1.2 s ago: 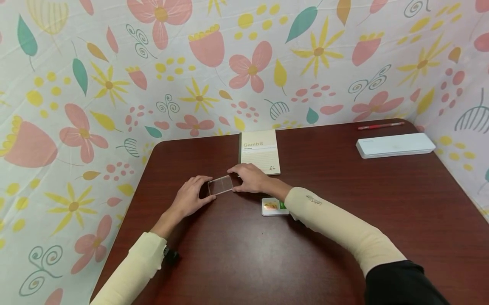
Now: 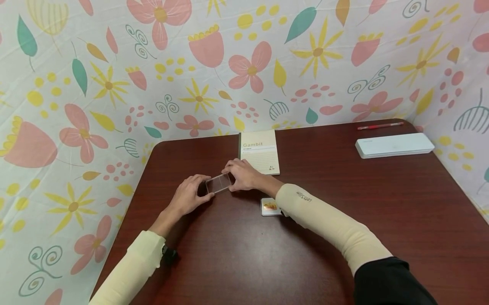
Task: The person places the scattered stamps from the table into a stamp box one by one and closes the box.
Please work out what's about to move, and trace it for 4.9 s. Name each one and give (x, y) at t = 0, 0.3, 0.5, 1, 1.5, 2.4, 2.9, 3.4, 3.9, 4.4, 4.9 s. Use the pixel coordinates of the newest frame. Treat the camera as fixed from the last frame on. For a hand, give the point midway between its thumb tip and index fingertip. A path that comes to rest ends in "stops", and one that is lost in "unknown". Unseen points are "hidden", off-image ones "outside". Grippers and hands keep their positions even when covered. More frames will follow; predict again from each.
clear plastic stamp box lid: (219, 183) (219, 183) (219, 180) (229, 173) (253, 182) (275, 202) stops
left hand: (220, 186) (220, 185) (220, 183) (230, 176) (253, 182) (274, 204) (276, 206) stops
right hand: (233, 181) (233, 181) (234, 178) (246, 172) (270, 180) (292, 203) (292, 206) stops

